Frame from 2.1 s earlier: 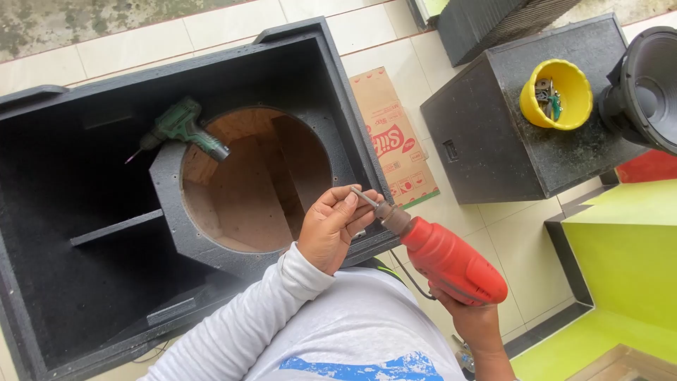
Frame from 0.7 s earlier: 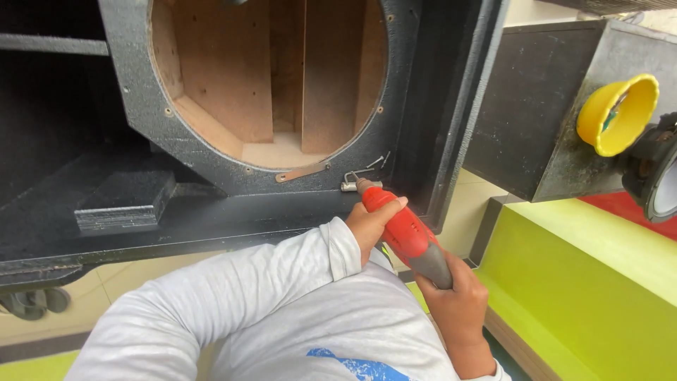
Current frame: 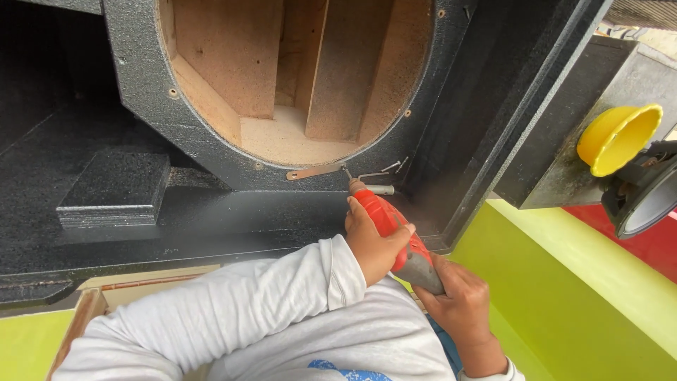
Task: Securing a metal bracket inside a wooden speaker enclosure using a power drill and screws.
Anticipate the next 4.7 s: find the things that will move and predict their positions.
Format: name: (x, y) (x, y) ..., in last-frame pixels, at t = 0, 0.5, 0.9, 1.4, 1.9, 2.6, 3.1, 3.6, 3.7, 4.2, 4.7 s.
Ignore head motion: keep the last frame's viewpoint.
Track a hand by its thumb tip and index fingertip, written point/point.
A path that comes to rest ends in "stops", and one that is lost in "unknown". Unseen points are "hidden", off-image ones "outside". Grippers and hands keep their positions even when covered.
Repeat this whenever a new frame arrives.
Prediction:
red power drill: (397, 238) (390, 231) (379, 218) (376, 207) (373, 206) (376, 206) (375, 206) (375, 205) (376, 205) (388, 226) (387, 226)
dark metal screw: (344, 167) (344, 167) (344, 167) (344, 167) (344, 167) (344, 167) (344, 167) (344, 167) (344, 167) (340, 161) (336, 155)
left hand: (408, 229)/(349, 201) (394, 225)/(343, 202) (402, 285)/(422, 236) (389, 261)/(415, 241) (394, 266)/(422, 235) (394, 258)/(424, 232) (394, 258)/(421, 234) (393, 255)/(417, 238) (391, 259)/(422, 238) (350, 219)/(372, 151) (323, 165)/(332, 155)
right hand: (418, 287)/(429, 256) (411, 278)/(421, 244) (413, 273)/(421, 244) (412, 272)/(422, 249) (422, 275)/(423, 241) (418, 272)/(419, 242) (416, 267)/(421, 245) (415, 274)/(421, 245) (417, 277)/(422, 247) (418, 277)/(420, 238) (415, 278)/(419, 232)

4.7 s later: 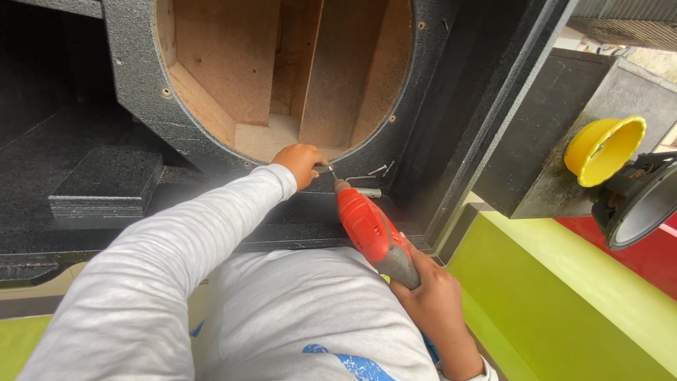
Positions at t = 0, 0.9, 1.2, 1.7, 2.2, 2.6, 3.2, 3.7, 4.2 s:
red power drill: (372, 233) (375, 238) (387, 244) (433, 279) (491, 339) (518, 359) (489, 319) (417, 276) (440, 265)
dark metal screw: (327, 165) (330, 172) (338, 175) (368, 189) (451, 235) (567, 293) (508, 154) (548, 112) hidden
left hand: (313, 174)/(322, 164) (319, 177)/(332, 167) (329, 177)/(334, 172) (363, 193)/(377, 187) (444, 231)/(452, 226) (555, 277)/(563, 279) (498, 157)/(491, 147) (538, 113)/(536, 109) (567, 132)/(572, 131)
right hand: (397, 286)/(403, 241) (399, 294)/(407, 254) (409, 302)/(416, 262) (439, 340)/(448, 322) outside/(484, 378) outside (476, 343)/(471, 339) (412, 291)/(406, 289) (437, 279)/(430, 279)

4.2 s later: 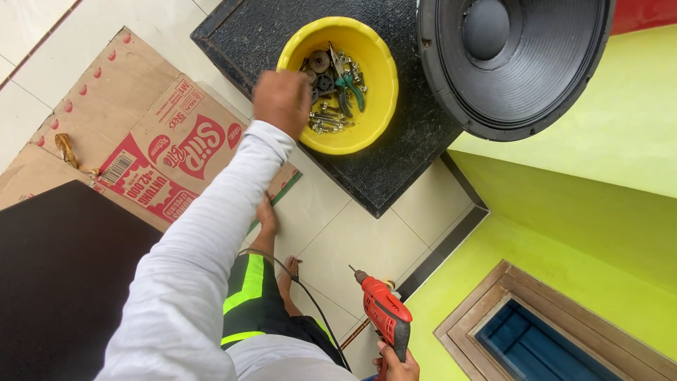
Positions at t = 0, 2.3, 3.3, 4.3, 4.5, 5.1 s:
red power drill: (386, 312) outside outside outside outside outside
long metal screw: hidden (212, 380) outside outside outside outside
left hand: (299, 84)/(297, 80) outside/(249, 364) outside outside outside outside
right hand: (382, 347)/(385, 341) outside outside outside outside outside

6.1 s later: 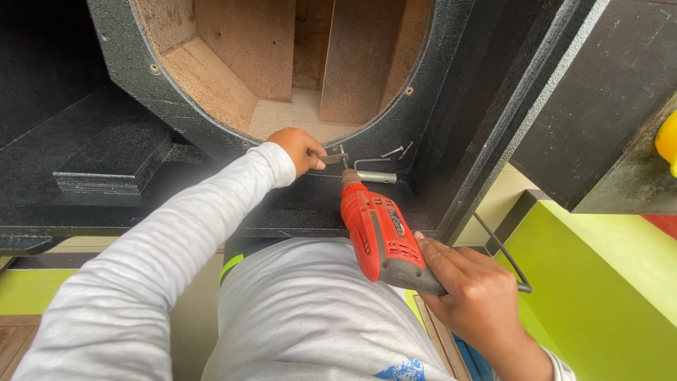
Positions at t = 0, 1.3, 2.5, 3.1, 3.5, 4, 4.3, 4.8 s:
red power drill: (383, 235) (380, 225) (375, 225) (373, 227) (378, 218) (379, 216) (379, 215) (366, 199)
flat copper-colored metal bracket: (328, 159) (325, 160) (328, 157) (326, 154) (327, 151) (339, 147) (337, 148) (269, 150)
long metal screw: (343, 151) (330, 153) (331, 149) (329, 149) (328, 151) (332, 152) (332, 152) (335, 157)
left hand: (316, 165)/(321, 157) (314, 168)/(319, 162) (317, 165)/(321, 160) (316, 164)/(319, 157) (318, 159)/(315, 138) (334, 158)/(342, 143) (331, 158)/(341, 140) (391, 235)/(399, 222)
right hand: (426, 282)/(424, 238) (431, 279)/(420, 225) (412, 286)/(411, 219) (412, 281)/(403, 214) (424, 266)/(410, 203) (418, 267)/(408, 204) (411, 263)/(405, 201) (424, 255)/(426, 232)

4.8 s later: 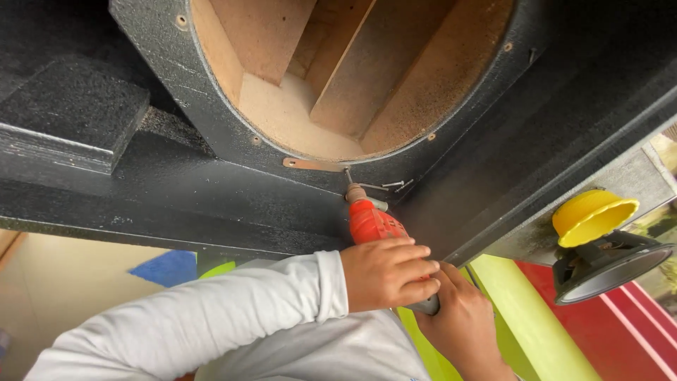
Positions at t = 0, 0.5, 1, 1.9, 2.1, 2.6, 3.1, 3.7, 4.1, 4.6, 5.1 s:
red power drill: (381, 233) (376, 228) (404, 241) (390, 221) (390, 221) (393, 216) (394, 217) (401, 217) (404, 210) stops
long metal screw: (347, 171) (341, 168) (345, 169) (352, 170) (355, 167) (356, 161) (354, 163) (357, 155) (364, 149) stops
left hand: (420, 289)/(433, 278) (404, 274)/(422, 262) (359, 149)/(358, 148) (429, 266)/(431, 264) (428, 272)/(432, 268) (437, 268)/(442, 267) (430, 272)/(434, 267) (440, 276)/(448, 272) (417, 275)/(448, 270) (417, 275)/(449, 273) (438, 273)/(447, 273)
right hand: (419, 300)/(428, 279) (437, 266)/(428, 248) (426, 282)/(432, 244) (414, 293)/(428, 279) (413, 297)/(425, 277) (417, 296)/(435, 284) (414, 297)/(430, 286) (422, 290)/(444, 286) (420, 288)/(444, 283) (424, 294)/(441, 291) (417, 296)/(435, 289)

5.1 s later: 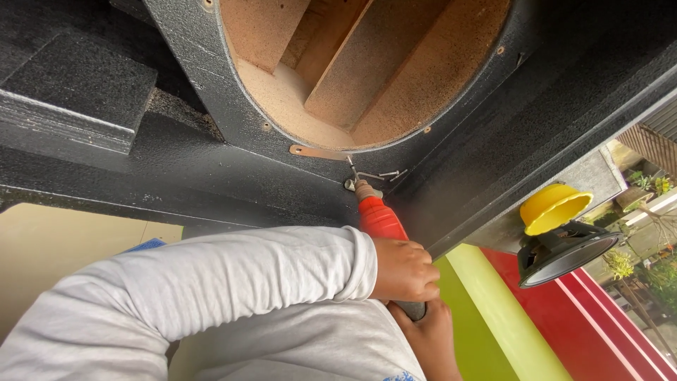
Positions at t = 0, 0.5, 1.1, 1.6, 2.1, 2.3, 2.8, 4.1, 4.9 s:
red power drill: (384, 228) (382, 226) (376, 229) (373, 229) (369, 222) (385, 247) (377, 241) (370, 221) (373, 222)
long metal screw: (350, 160) (348, 164) (341, 164) (341, 171) (336, 170) hidden hidden (341, 166) (344, 163)
left hand: (412, 287)/(420, 288) (410, 285)/(422, 285) (416, 285)/(421, 281) (413, 287)/(414, 283) (388, 289)/(419, 266) (402, 206)/(370, 202) (344, 137)/(327, 149) (404, 271)/(406, 268) (406, 273)/(409, 271)
right hand: (389, 308)/(405, 302) (395, 309)/(412, 302) (406, 305)/(413, 289) (398, 301)/(410, 286) (401, 292)/(411, 273) (398, 292)/(412, 272) (394, 293)/(403, 260) (384, 300)/(399, 287) (382, 297)/(402, 283)

